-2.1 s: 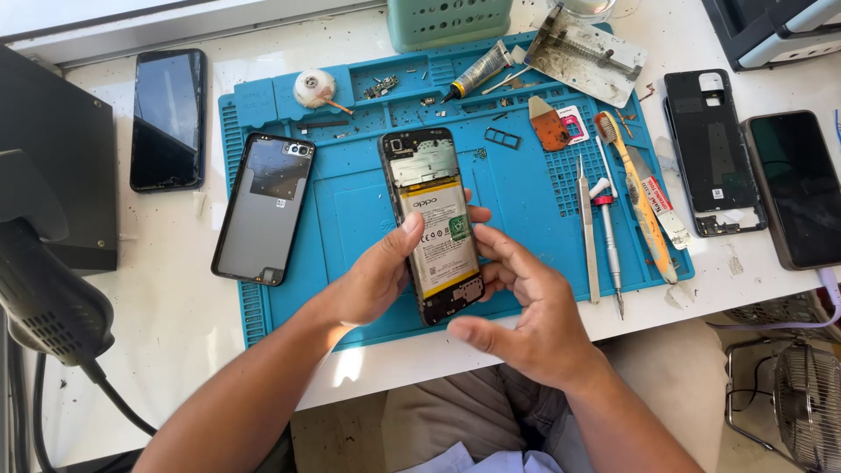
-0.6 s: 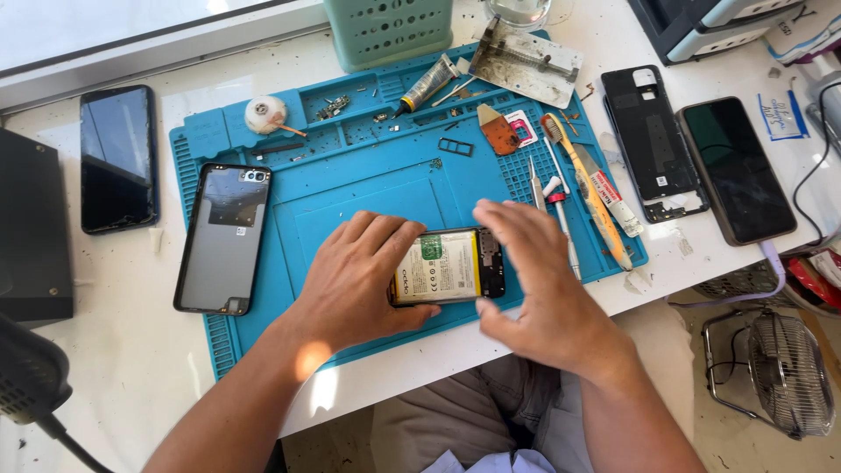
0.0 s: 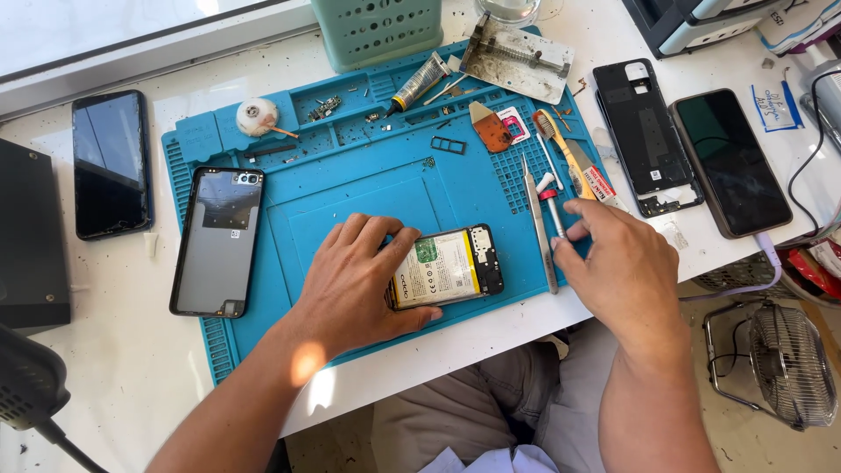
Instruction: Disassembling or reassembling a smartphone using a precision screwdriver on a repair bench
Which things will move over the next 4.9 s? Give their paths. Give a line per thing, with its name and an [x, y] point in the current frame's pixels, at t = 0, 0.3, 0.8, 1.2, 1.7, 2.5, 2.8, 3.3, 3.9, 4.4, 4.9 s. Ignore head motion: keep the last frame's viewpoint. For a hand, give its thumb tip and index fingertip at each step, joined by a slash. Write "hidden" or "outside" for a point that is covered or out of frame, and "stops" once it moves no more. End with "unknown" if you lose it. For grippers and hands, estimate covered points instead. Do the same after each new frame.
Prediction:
silver precision screwdriver with red cap: [560, 233] [577, 226] [539, 231] [531, 231] [527, 234] [518, 239] [518, 235] [519, 231] [521, 233] [519, 234] [524, 226]
left hand: [441, 316]/[418, 232] [442, 315]/[416, 235] [442, 316]/[417, 236] [442, 315]/[417, 234] [446, 311]/[418, 233] [443, 301]/[420, 236] [441, 298]/[419, 235] [440, 296]/[420, 236] [439, 293]/[421, 236] [427, 278]/[419, 236] [420, 274]/[419, 236]
right hand: [564, 242]/[567, 209] [580, 242]/[576, 198] [542, 237]/[565, 194] [536, 238]/[552, 203] [508, 245]/[538, 214] [507, 250]/[522, 217] [499, 253]/[526, 205] [514, 245]/[529, 197] [500, 243]/[531, 201] [506, 250]/[526, 202] [514, 237]/[542, 186]

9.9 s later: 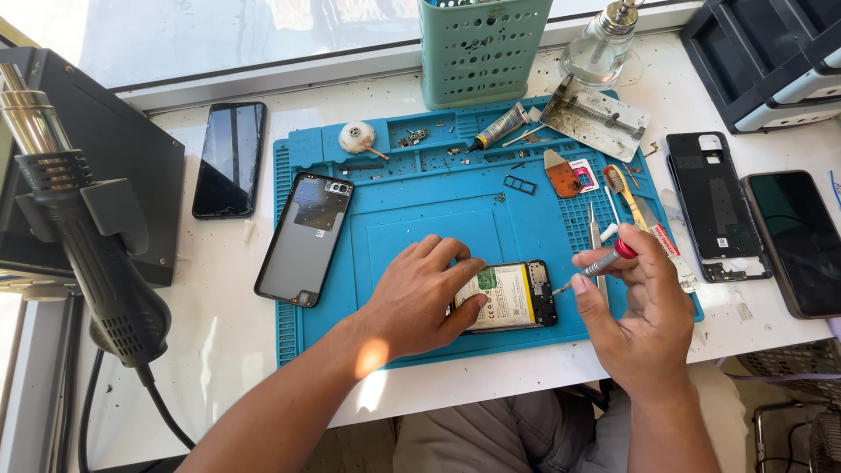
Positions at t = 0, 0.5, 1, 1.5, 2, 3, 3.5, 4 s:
silver precision screwdriver with red cap: [595, 267] [593, 269] [599, 268] [592, 272] [592, 270] [574, 254] [591, 284] [596, 281]
left hand: [485, 302]/[484, 265] [486, 301]/[484, 266] [485, 302]/[484, 265] [484, 302]/[485, 267] [487, 298]/[488, 273] [531, 308]/[532, 284] [546, 321]/[533, 313] [545, 320]/[537, 313]
right hand: [579, 282]/[622, 230] [589, 281]/[615, 234] [586, 275]/[621, 234] [583, 285]/[612, 239] [586, 278]/[619, 232] [561, 260]/[579, 224] [587, 296]/[621, 259] [587, 291]/[628, 255]

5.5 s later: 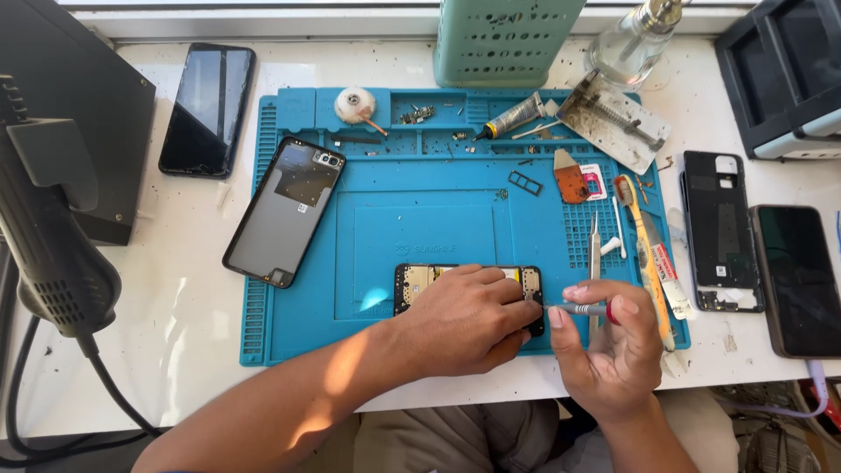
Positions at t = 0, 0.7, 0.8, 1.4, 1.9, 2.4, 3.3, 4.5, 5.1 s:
silver precision screwdriver with red cap: [583, 309] [592, 301] [596, 302] hidden hidden hidden [599, 298] [609, 297] [602, 292]
left hand: [530, 333]/[527, 317] [534, 335]/[538, 316] [535, 337]/[544, 312] [525, 340]/[537, 318] [518, 347]/[533, 311] [518, 348]/[531, 313] [544, 328]/[543, 313] [540, 311]/[536, 309] [539, 310]/[536, 302]
right hand: [562, 315]/[620, 299] [569, 310]/[613, 285] [571, 307]/[612, 288] [590, 316]/[627, 292] [590, 317]/[618, 291] [569, 308]/[623, 288] [574, 300]/[614, 267] [588, 309]/[623, 274] [590, 302]/[646, 263]

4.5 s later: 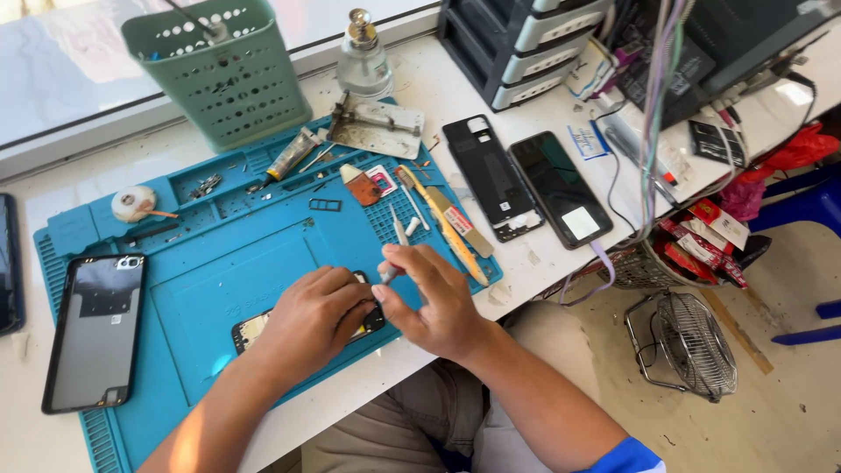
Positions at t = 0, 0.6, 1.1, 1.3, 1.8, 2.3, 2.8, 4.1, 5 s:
left hand: [371, 305]/[369, 304] [364, 305]/[362, 299] [364, 307]/[365, 298] [365, 306]/[364, 299] [339, 282]/[334, 289] [324, 272]/[321, 280] [282, 256]/[283, 262] [233, 246]/[236, 245] [248, 247]/[245, 253]
right hand: [381, 288]/[385, 251] [390, 281]/[408, 232] [395, 282]/[417, 233] [396, 280]/[419, 231] [396, 271]/[421, 223] [394, 271]/[416, 225] [395, 276]/[419, 228] [388, 281]/[408, 235] [365, 280]/[381, 241]

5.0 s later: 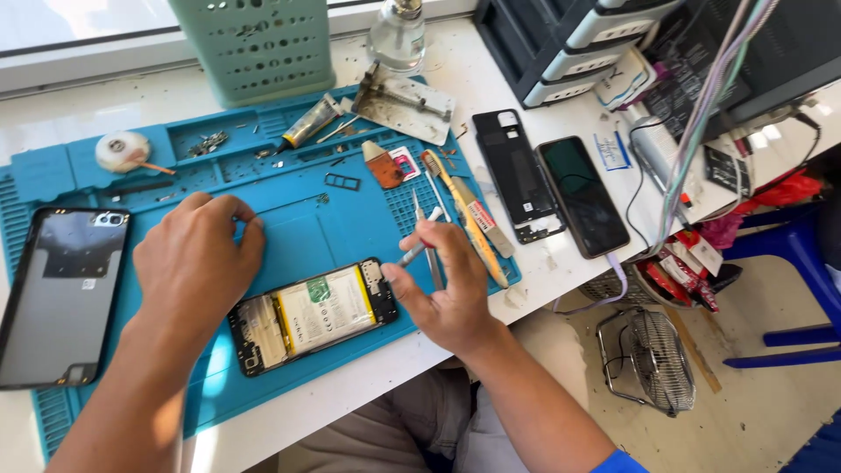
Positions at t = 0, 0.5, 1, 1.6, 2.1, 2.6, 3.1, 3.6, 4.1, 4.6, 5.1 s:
left hand: [255, 219]/[247, 225] [347, 263]/[335, 253] [376, 293]/[370, 287] [374, 296]/[376, 276] [376, 296]/[375, 276] [374, 287]/[374, 281] [370, 284]/[368, 279] [366, 286]/[365, 278] [364, 285]/[363, 273] stops
right hand: [391, 269]/[417, 229] [395, 274]/[403, 238] [390, 271]/[404, 240] [390, 268]/[405, 233] [392, 267]/[409, 228] [397, 265]/[411, 223] [414, 258]/[432, 216] [413, 260]/[439, 218] [416, 264]/[436, 218] [411, 262]/[438, 221] [419, 264]/[438, 214]

